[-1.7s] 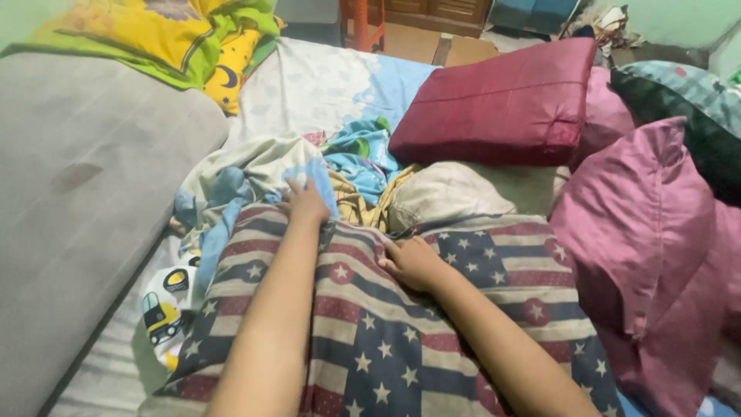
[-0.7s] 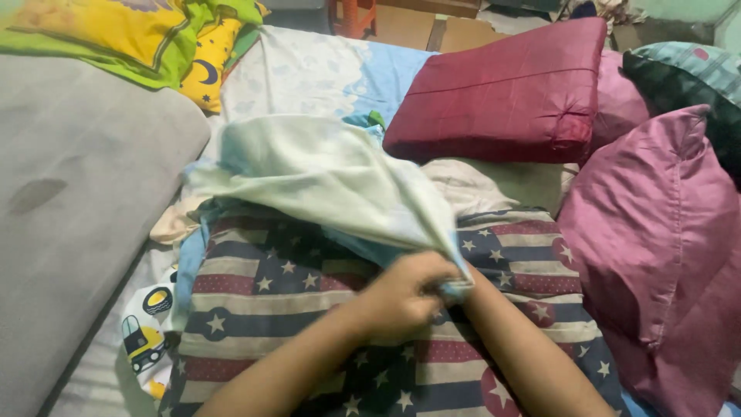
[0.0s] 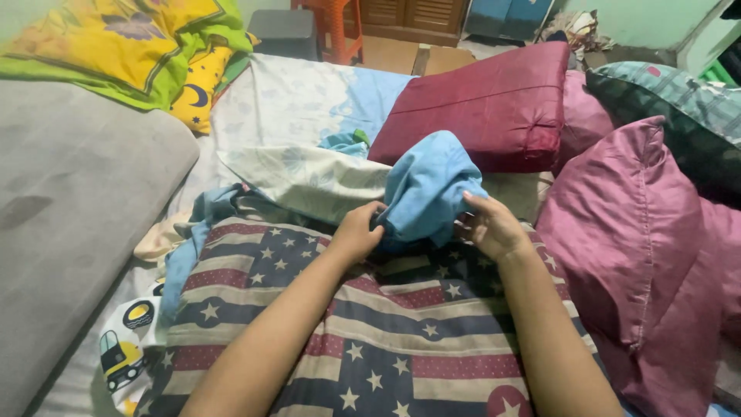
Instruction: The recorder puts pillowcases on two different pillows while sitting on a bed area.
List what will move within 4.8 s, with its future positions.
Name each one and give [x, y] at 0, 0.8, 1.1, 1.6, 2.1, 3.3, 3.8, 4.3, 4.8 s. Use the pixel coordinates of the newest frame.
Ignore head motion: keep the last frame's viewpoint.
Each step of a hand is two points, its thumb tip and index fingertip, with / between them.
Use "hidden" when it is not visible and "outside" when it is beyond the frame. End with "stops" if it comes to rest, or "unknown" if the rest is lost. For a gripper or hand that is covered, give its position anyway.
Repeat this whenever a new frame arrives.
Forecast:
blue and cream floral pillowcase: [394, 189] [379, 188] [385, 191] [383, 190] [389, 191] [379, 193] [389, 202] [396, 189] [446, 282]
left hand: [383, 228]/[386, 203] [319, 181]/[330, 182] [345, 206]/[349, 200] [344, 202]/[348, 199] [359, 239]/[362, 228] [314, 185]/[328, 180] [319, 183]/[339, 179] [301, 173]/[293, 168] [247, 276]/[320, 275]
right hand: [469, 194]/[463, 188] [511, 185]/[509, 168] [492, 194]/[481, 193] [488, 190]/[476, 189] [486, 192]/[472, 190] [486, 189]/[471, 189] [514, 181]/[494, 178] [540, 167]/[520, 163] [685, 257]/[645, 262]

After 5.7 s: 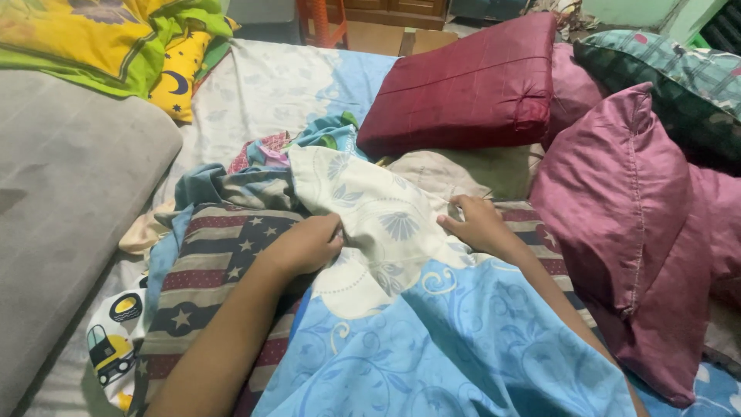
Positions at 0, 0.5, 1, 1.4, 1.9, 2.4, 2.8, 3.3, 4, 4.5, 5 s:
blue and cream floral pillowcase: [423, 301] [416, 290] [415, 291] [414, 290] [415, 298] [416, 293] [415, 293] [408, 257] [417, 270] [396, 259] [395, 259]
left hand: [342, 240]/[336, 234] [298, 177]/[293, 167] [266, 170]/[256, 160] [307, 181]/[279, 142] [357, 267]/[353, 233] [320, 247]/[295, 214] [313, 262]/[310, 212] [301, 208]/[283, 162] [384, 274]/[380, 226] [364, 276]/[362, 240] [349, 264]/[345, 234]
right hand: [440, 220]/[451, 204] [494, 170]/[495, 167] [522, 163]/[522, 161] [493, 180]/[493, 171] [463, 244]/[446, 209] [485, 224]/[476, 195] [496, 256]/[482, 243] [526, 181]/[520, 174] [499, 197]/[496, 183] [414, 277]/[403, 238] [433, 256]/[425, 221]

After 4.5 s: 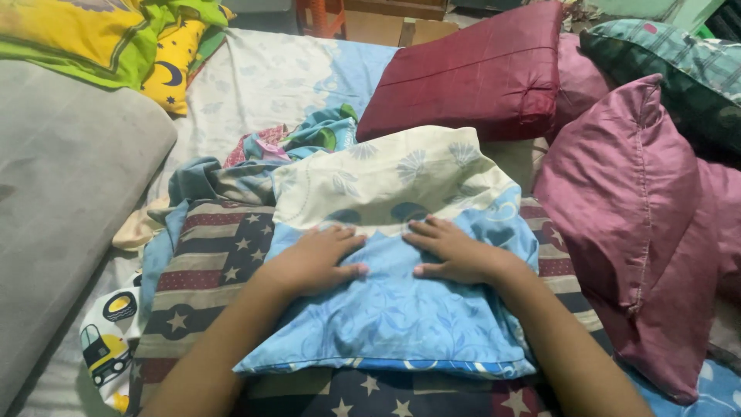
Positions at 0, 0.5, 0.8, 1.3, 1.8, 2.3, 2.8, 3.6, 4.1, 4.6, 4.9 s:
blue and cream floral pillowcase: [396, 255] [396, 255] [395, 256] [394, 253] [395, 255] [394, 255] [400, 253] [414, 276] [413, 296] [413, 304] [412, 269]
left hand: [364, 272]/[362, 236] [349, 260]/[344, 230] [349, 260]/[345, 229] [347, 261]/[344, 230] [348, 261]/[345, 230] [347, 260]/[344, 228] [347, 260]/[344, 228] [330, 246]/[334, 243] [293, 183]/[296, 180] [325, 231]/[342, 202] [247, 182]/[247, 152]
right hand: [415, 273]/[403, 234] [433, 252]/[426, 217] [422, 268]/[404, 228] [419, 275]/[405, 237] [427, 267]/[411, 230] [440, 254]/[427, 219] [460, 234]/[462, 205] [495, 222]/[497, 221] [497, 193]/[499, 191] [467, 219]/[456, 205] [560, 164]/[564, 130]

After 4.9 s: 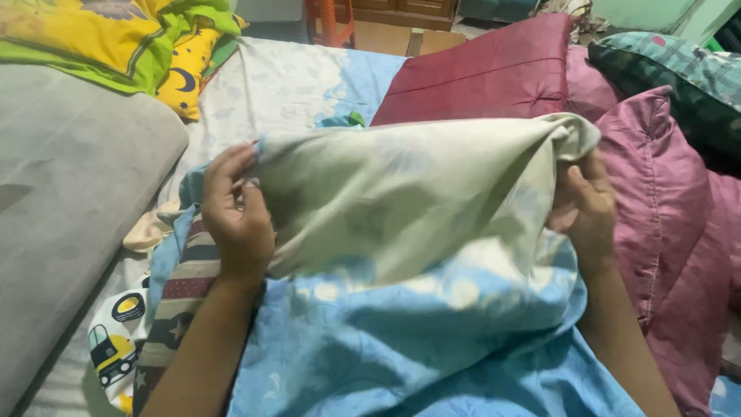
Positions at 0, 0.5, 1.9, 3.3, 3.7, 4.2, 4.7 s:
blue and cream floral pillowcase: [417, 272] [417, 280] [413, 266] [409, 298] [403, 297] [402, 294] [402, 261]
left hand: [254, 185]/[255, 156] [316, 206]/[310, 177] [294, 196]/[239, 137] [299, 189]/[298, 189] [301, 200]/[300, 210] [284, 188]/[287, 177] [281, 197]/[226, 167]
right hand: [565, 169]/[569, 135] [492, 205]/[512, 164] [555, 188]/[544, 167] [496, 204]/[501, 191] [479, 207]/[474, 199] [499, 197]/[490, 159] [542, 189]/[545, 152]

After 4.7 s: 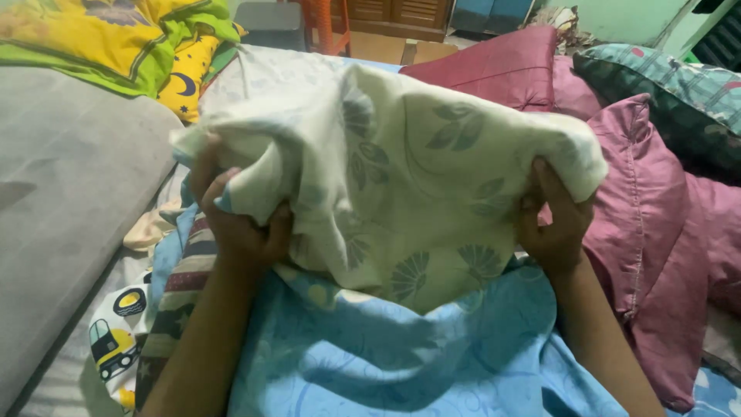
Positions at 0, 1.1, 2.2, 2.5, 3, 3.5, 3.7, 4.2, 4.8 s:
blue and cream floral pillowcase: [399, 261] [400, 282] [410, 302] [402, 291] [406, 291] [408, 288] [408, 288] [408, 288] [408, 295]
left hand: [285, 197]/[234, 167] [344, 274]/[348, 258] [433, 260]/[428, 202] [409, 257]/[400, 217] [362, 222]/[345, 207] [356, 215]/[343, 179] [402, 227]/[399, 186] [370, 225]/[354, 203] [375, 219]/[365, 181]
right hand: [533, 195]/[534, 160] [454, 279]/[432, 251] [412, 249]/[398, 221] [397, 266]/[390, 234] [418, 228]/[417, 204] [437, 207]/[451, 175] [416, 226]/[415, 190] [423, 222]/[417, 199] [445, 211]/[457, 181]

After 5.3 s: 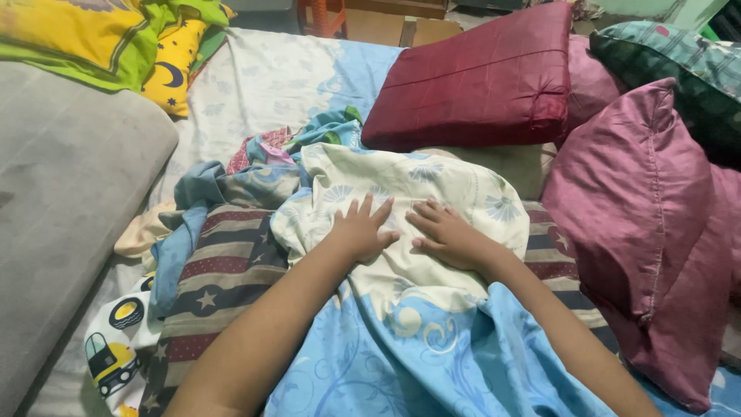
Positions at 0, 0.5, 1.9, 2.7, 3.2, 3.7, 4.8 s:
left hand: [400, 236]/[393, 198] [393, 234]/[383, 205] [387, 230]/[373, 207] [387, 227]/[373, 206] [386, 228]/[372, 208] [396, 230]/[390, 203] [359, 213]/[343, 214]
right hand: [414, 244]/[407, 215] [423, 229]/[420, 205] [420, 237]/[414, 213] [452, 207]/[459, 178] [451, 209]/[458, 178] [418, 241]/[410, 204] [457, 213]/[460, 186]

